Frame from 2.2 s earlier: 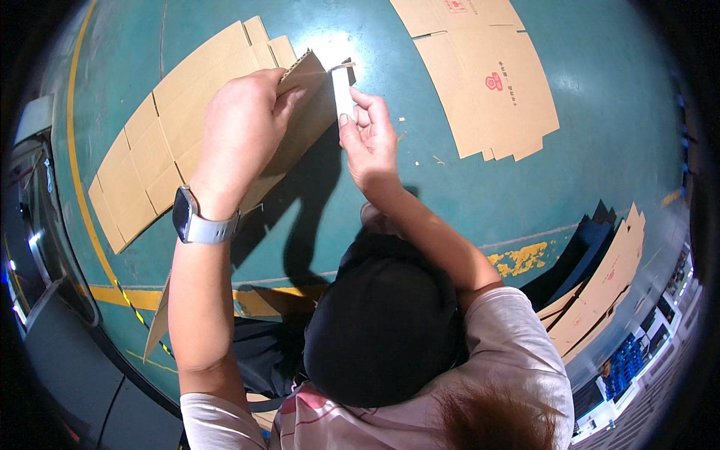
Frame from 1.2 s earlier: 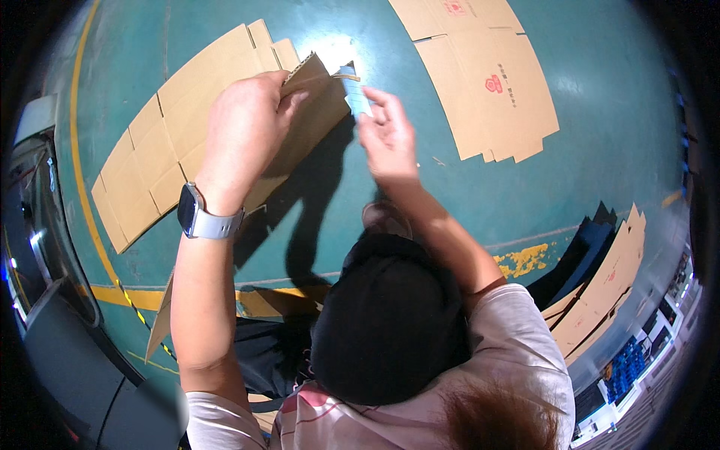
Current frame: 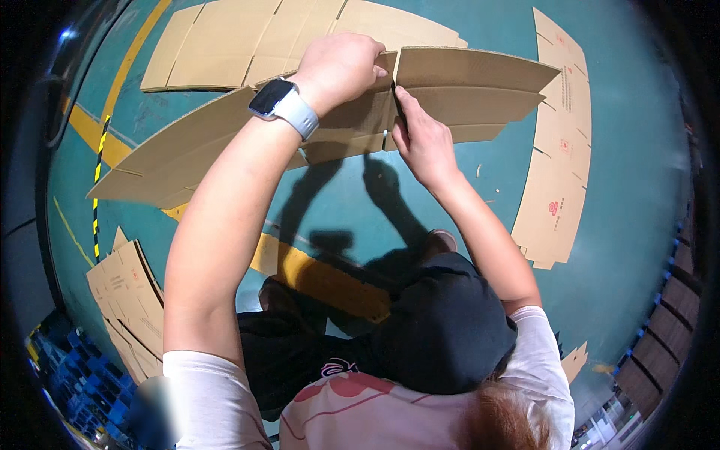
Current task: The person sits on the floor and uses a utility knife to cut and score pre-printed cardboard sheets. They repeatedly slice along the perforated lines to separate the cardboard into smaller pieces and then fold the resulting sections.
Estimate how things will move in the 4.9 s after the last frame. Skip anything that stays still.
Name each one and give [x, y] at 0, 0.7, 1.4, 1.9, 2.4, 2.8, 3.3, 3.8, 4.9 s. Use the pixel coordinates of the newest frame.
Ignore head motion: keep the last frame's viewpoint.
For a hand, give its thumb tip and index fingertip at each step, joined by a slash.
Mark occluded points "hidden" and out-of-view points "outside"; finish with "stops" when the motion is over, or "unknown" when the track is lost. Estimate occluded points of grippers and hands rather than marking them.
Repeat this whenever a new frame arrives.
utility knife blade: [398, 102] [397, 114] [399, 118] [399, 117] [400, 170] [411, 182] hidden hidden hidden
slotted brown cardboard sheet: [326, 126] [329, 138] [330, 146] [340, 145] [340, 145] [340, 139] [354, 140] [361, 144] [357, 140]
left hand: [380, 69]/[373, 52] [378, 76]/[373, 62] [382, 80]/[376, 69] [387, 84]/[383, 71] [388, 86]/[384, 75] [396, 125]/[377, 111] [393, 125]/[380, 120] [388, 138]/[380, 123] [382, 128]/[370, 122]
right hand: [397, 126]/[401, 89] [402, 143]/[403, 109] [406, 143]/[404, 110] [402, 137]/[406, 103] [413, 189]/[407, 166] [395, 133]/[397, 135] [393, 134]/[395, 136] [396, 137]/[394, 137] [398, 130]/[392, 136]

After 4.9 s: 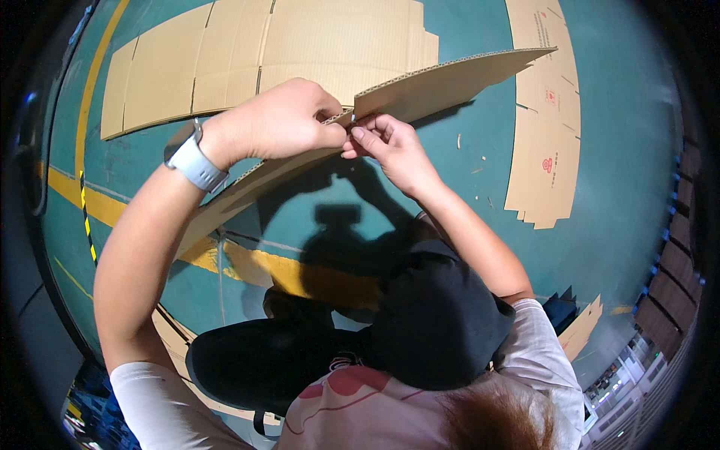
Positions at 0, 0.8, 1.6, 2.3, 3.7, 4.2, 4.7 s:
utility knife blade: hidden hidden hidden [379, 169] [292, 153] [297, 161] [298, 155]
slotted brown cardboard sheet: [309, 152] [312, 155] [310, 145] [324, 114] [269, 185] [269, 185] [273, 190]
left hand: [329, 137]/[318, 130] [340, 146]/[329, 138] [295, 145]/[300, 124] [332, 64]/[319, 53] [274, 120]/[268, 101] [278, 121]/[270, 109] [279, 123]/[271, 111]
right hand: [353, 128]/[350, 133] [360, 122]/[351, 136] [355, 103]/[361, 107] [392, 178]/[397, 170] [310, 169]/[311, 159] [318, 183]/[316, 171] [318, 167]/[313, 159]

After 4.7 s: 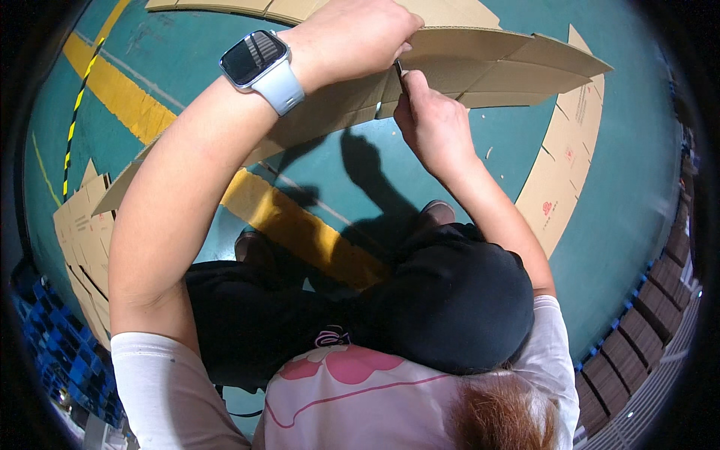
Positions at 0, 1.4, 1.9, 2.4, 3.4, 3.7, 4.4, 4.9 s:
utility knife blade: [402, 79] hidden [415, 155] [415, 155] [401, 147] [399, 146] [408, 162] [360, 128]
slotted brown cardboard sheet: [354, 98] [357, 101] [357, 105] [362, 115] [361, 98] [378, 84] [285, 90] [276, 110]
left hand: [405, 42]/[401, 30] [421, 71]/[398, 65] [430, 68]/[393, 64] [436, 85]/[406, 80] [431, 49]/[410, 44] [375, 31]/[341, 33] [254, 45]/[244, 41] [222, 110]/[238, 88]
right hand: [404, 101]/[409, 90] [388, 102]/[391, 98] [401, 81]/[380, 96] [400, 90]/[387, 103] [372, 84]/[380, 85] [399, 159]/[411, 152] [416, 170]/[422, 165] [353, 148]/[371, 154]

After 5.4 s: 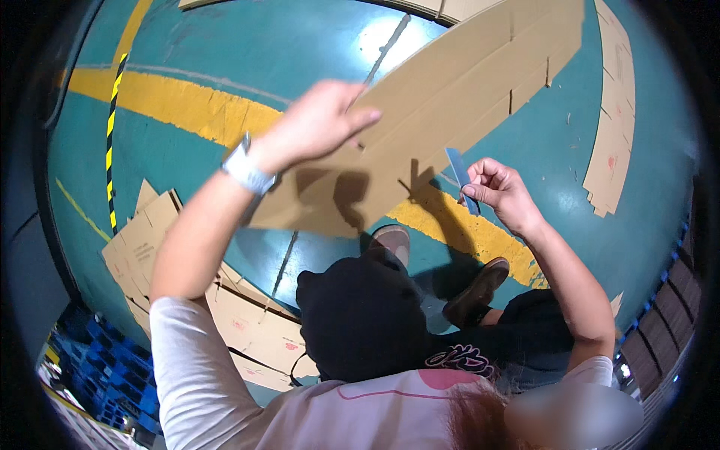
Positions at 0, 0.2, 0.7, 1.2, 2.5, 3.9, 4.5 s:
utility knife blade: [462, 180] [464, 136] [445, 134] [451, 145] [459, 147] [475, 202] [475, 202]
slotted brown cardboard sheet: [428, 112] [446, 88] [496, 109] [513, 123] [521, 131] [493, 138] [508, 147]
left hand: [383, 114]/[375, 108] [434, 55]/[414, 43] [487, 91]/[470, 75] [506, 113]/[488, 100] [511, 122]/[493, 111] [469, 178]/[457, 154] [476, 187]/[479, 168]
right hand: [465, 186]/[469, 183] [464, 155]/[472, 156] [457, 169]/[467, 162] [463, 170]/[468, 163] [475, 181]/[477, 172] [444, 168]/[455, 159] [451, 175]/[457, 164]

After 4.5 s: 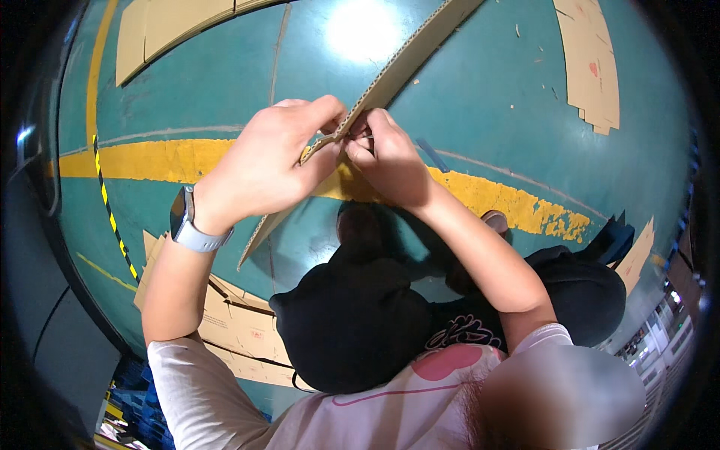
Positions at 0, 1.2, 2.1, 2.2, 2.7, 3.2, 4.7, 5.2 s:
slotted brown cardboard sheet: [388, 84] [401, 76] [410, 71] [409, 54] [535, 30] hidden [588, 34] [588, 34]
slotted brown cardboard sheet: [197, 17] [197, 17] [197, 17] [197, 17] [197, 17] [197, 17] outside [366, 56]
stack of brown cardboard sheets: [197, 27] [197, 27] [197, 27] [197, 27] [197, 27] [197, 27] outside [422, 46]
left hand: [334, 148]/[333, 126] [357, 162]/[341, 137] [329, 151]/[331, 135] [319, 147]/[321, 129] [321, 223]/[354, 175] [179, 125]/[256, 48] [271, 9]/[277, 17] [416, 136]/[413, 150]
right hand: [346, 142]/[357, 127] [354, 133]/[348, 145] [335, 154]/[342, 149] [341, 161]/[348, 156] unknown

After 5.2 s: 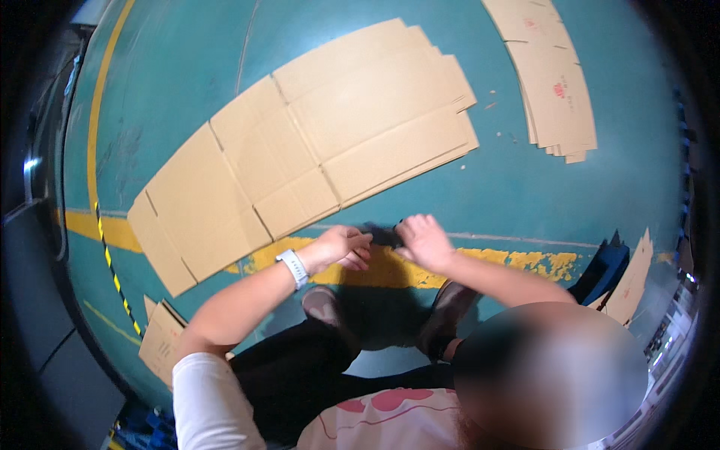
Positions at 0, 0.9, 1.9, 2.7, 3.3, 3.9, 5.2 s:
utility knife blade: hidden [377, 252] [382, 211] [482, 172] [484, 183] [491, 186] [489, 202]
slotted brown cardboard sheet: [304, 146] [314, 138] [321, 182] [446, 184] [453, 203] [459, 213] [465, 220]
left hand: [359, 218]/[359, 231] [302, 91]/[285, 73] [320, 134]/[307, 105] [459, 135]/[459, 112] [481, 157]/[478, 139] [482, 164]/[487, 157] [489, 178]/[494, 167]
right hand: [398, 250]/[400, 228] [398, 252]/[395, 247] [408, 211]/[416, 207] [473, 200]/[486, 176] [480, 221]/[480, 185] [485, 219]/[489, 186] [481, 239]/[486, 208]

